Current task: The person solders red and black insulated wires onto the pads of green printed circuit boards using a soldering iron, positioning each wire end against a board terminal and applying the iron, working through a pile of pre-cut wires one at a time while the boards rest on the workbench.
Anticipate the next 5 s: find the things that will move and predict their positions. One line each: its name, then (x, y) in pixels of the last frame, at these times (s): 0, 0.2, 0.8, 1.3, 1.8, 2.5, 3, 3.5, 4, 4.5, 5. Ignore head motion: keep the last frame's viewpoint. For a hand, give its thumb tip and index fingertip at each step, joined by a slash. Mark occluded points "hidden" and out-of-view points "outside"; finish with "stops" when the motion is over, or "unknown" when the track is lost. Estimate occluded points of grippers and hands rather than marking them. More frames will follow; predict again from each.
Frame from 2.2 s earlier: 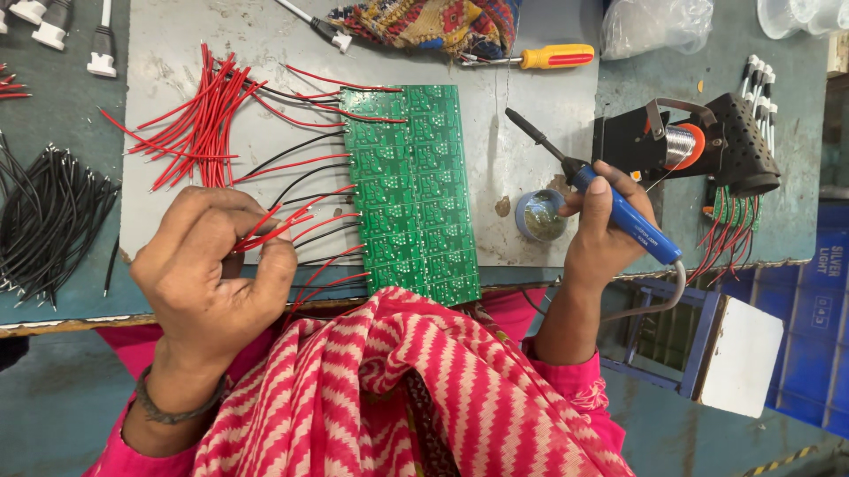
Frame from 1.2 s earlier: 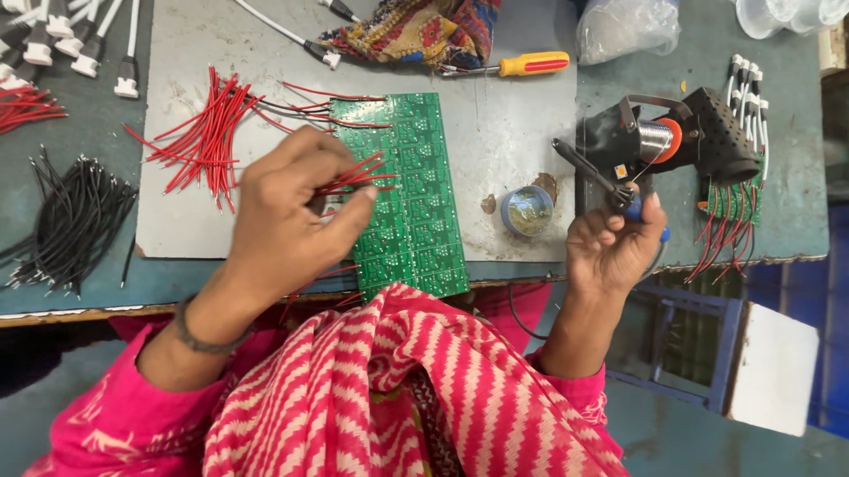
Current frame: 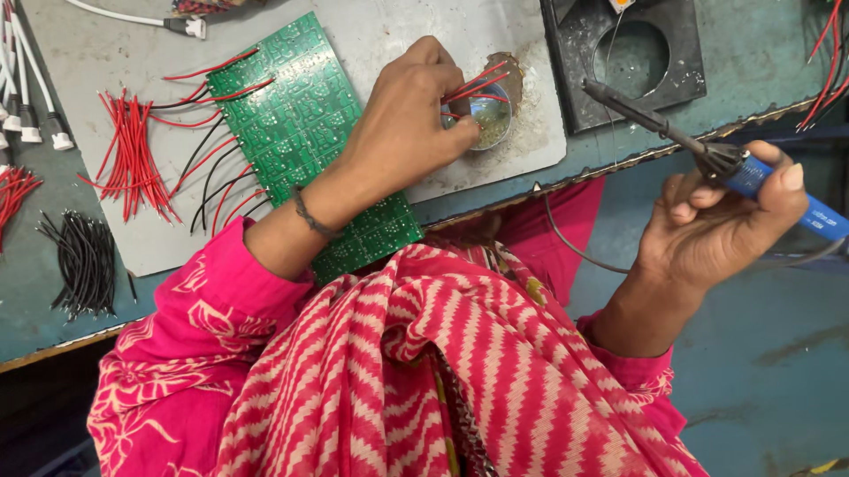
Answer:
blue soldering iron: (734, 168) (731, 169) (725, 170) (727, 170) (645, 130) (479, 83) (464, 88) (459, 88) (453, 103) (429, 107) (411, 121)
small bunch of red wires: (471, 89) (473, 82) (474, 84) (465, 81) (222, 98) (255, 105) (262, 108) (256, 102) (269, 108) stops
left hand: (465, 122)/(451, 107) (466, 115)/(454, 99) (467, 117)/(455, 98) (462, 112)/(449, 94) (232, 113)/(219, 101) (263, 114)/(256, 103) (268, 121)/(258, 112) (260, 113)/(250, 105) (269, 118)/(263, 116) stops
right hand: (802, 183)/(748, 169) (800, 183)/(744, 167) (789, 183)/(737, 168) (794, 183)/(743, 169) (691, 150)/(668, 119) (502, 71)/(506, 62) (481, 76)/(487, 71) (476, 81)/(485, 68) (467, 93)/(477, 82) (430, 96)/(448, 84) (404, 111)/(422, 103)

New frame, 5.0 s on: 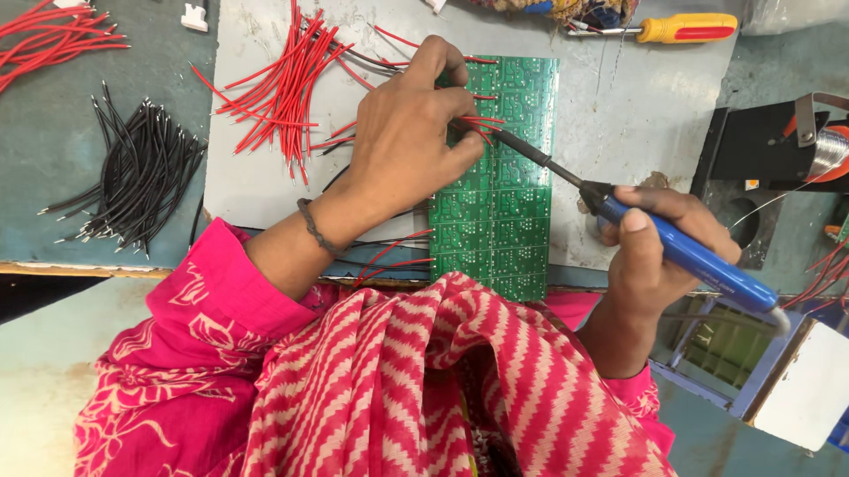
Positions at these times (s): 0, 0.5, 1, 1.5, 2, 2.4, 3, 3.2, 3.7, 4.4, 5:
blue soldering iron: (624, 212) (630, 209) (752, 192) outside outside outside (755, 179) (736, 175) (721, 174) (746, 198) (748, 220)
small bunch of red wires: (478, 125) (477, 125) (476, 124) (463, 121) (461, 120) (461, 120) (464, 91) (459, 72) (448, 48) (472, 62) (481, 77)
left hand: (471, 135)/(459, 126) (471, 136)/(459, 127) (472, 136)/(461, 119) (457, 134)/(455, 120) (456, 137)/(452, 121) (455, 137)/(455, 120) (462, 107)/(456, 97) (457, 89)/(459, 77) (448, 65)/(453, 58) (434, 75)/(468, 67) (448, 94)/(467, 86)
right hand: (639, 208)/(632, 199) (654, 211)/(650, 199) (752, 259)/(788, 200) outside outside outside (791, 177)/(768, 156) (776, 170)/(746, 152) (757, 170)/(731, 152) (796, 208)/(758, 187) (790, 238)/(771, 214)

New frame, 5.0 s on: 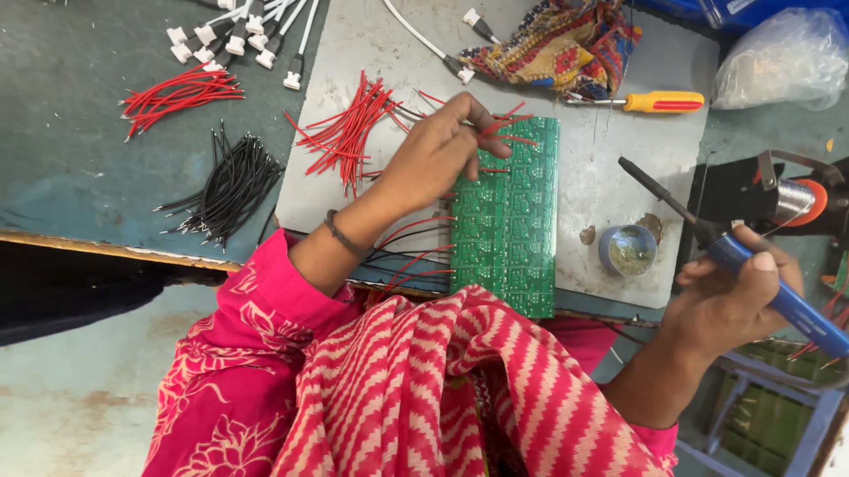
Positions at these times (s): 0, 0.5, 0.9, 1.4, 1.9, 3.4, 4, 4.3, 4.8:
blue soldering iron: (730, 252) (718, 270) (721, 284) (721, 287) (728, 287) (630, 259) (621, 260) (639, 264) (621, 258)
small bunch of red wires: (497, 127) (510, 158) (517, 140) (486, 224) (473, 190) (490, 222) (492, 221) (495, 221) (500, 221)
left hand: (471, 138)/(487, 133) (494, 182)/(508, 155) (495, 164)/(520, 136) (487, 222)/(491, 208) (477, 181)/(473, 174) (480, 210)/(486, 194) (481, 215)/(491, 192) stops
right hand: (766, 265)/(751, 247) (755, 286)/(734, 267) (758, 301)/(736, 284) (760, 304)/(737, 286) (770, 307)/(742, 289) (662, 259)/(636, 252) (648, 261)/(628, 252) (671, 268)/(648, 259) (646, 259)/(625, 248)

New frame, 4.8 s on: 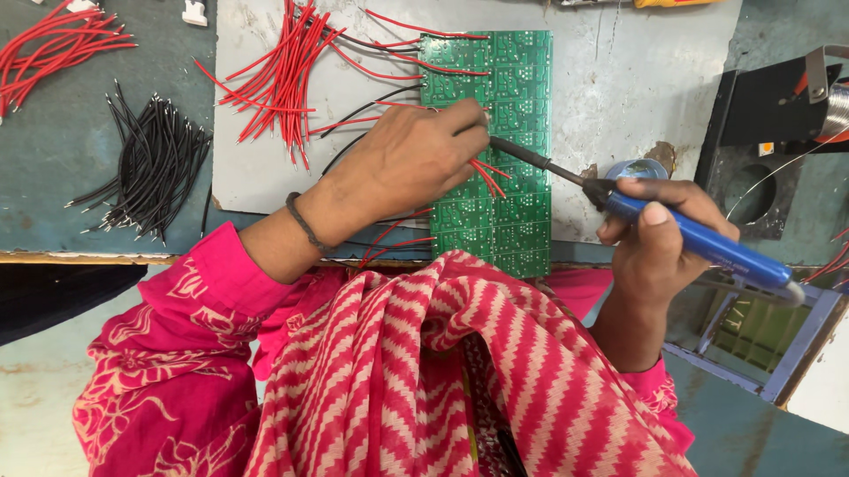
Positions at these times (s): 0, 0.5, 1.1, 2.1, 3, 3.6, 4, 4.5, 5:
blue soldering iron: (629, 207) (646, 210) (623, 214) (733, 162) (707, 149) (710, 206) (646, 202) (647, 201) (640, 200)
right hand: (659, 208)/(633, 193) (681, 215)/(662, 199) (643, 212)/(626, 198) (779, 165)/(760, 147) (726, 143)/(715, 126) (767, 218)/(739, 194) (687, 210)/(665, 191) (692, 206)/(669, 187) (678, 205)/(658, 188)

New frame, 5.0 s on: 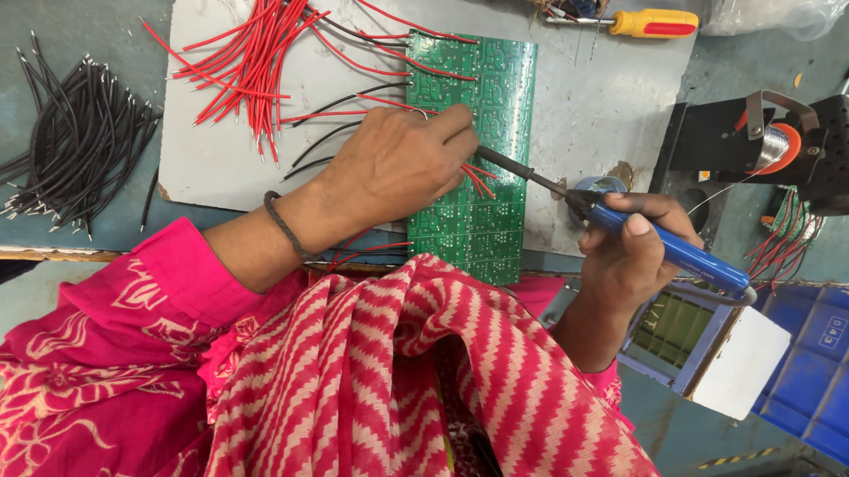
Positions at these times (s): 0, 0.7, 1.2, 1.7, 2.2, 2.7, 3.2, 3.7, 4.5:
blue soldering iron: (608, 216) (661, 215) (667, 166) (678, 161) (702, 37) (653, 10) (614, 222) (745, 316) (626, 264)
small bunch of red wires: (475, 175) (476, 176) (471, 173) (472, 173) (473, 173) (477, 173) (472, 152) (461, 102) (427, 175)
left hand: (453, 160)/(447, 152) (454, 167)/(449, 150) (453, 174)/(454, 142) (455, 173)/(452, 145) (454, 173)/(450, 150) (455, 162)/(450, 153) (454, 161)/(449, 143) (437, 106)/(442, 93) (439, 168)/(431, 157)
right hand: (643, 223)/(624, 206) (704, 221)/(685, 203) (699, 168)/(684, 150) (712, 166)/(697, 143) (628, 70)/(701, 11) (604, 43)/outside (555, 235)/(613, 203) (652, 306)/(738, 323) (562, 269)/(613, 274)

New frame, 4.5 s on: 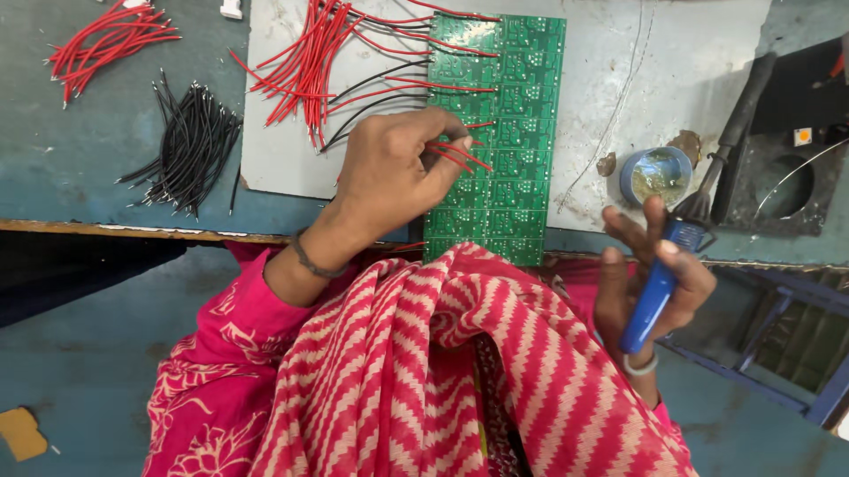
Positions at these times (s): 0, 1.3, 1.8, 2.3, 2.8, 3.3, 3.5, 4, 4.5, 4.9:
blue soldering iron: (683, 238) (715, 247) (685, 240) (644, 217) (631, 235) (625, 230) (617, 231) (629, 235) (609, 236) (602, 240)
small bunch of red wires: (455, 154) (464, 193) (464, 187) (465, 187) (466, 186) (466, 187) stops
left hand: (466, 146)/(458, 137) (466, 170)/(464, 163) (471, 166)/(461, 159) (472, 167)/(460, 160) (473, 165)/(459, 160) (471, 164)/(457, 161) (473, 164)/(456, 161) (472, 166)/(456, 163) (472, 175)/(456, 170) (470, 167)/(458, 169)
right hand: (611, 248)/(665, 250) (689, 276)/(745, 244) (727, 250)/(737, 229) (668, 218)/(663, 206) (650, 235)/(673, 217) (647, 227)/(650, 214) (633, 234)/(648, 223) (641, 237)/(649, 219) (614, 238)/(623, 220) (607, 240)/(619, 228)

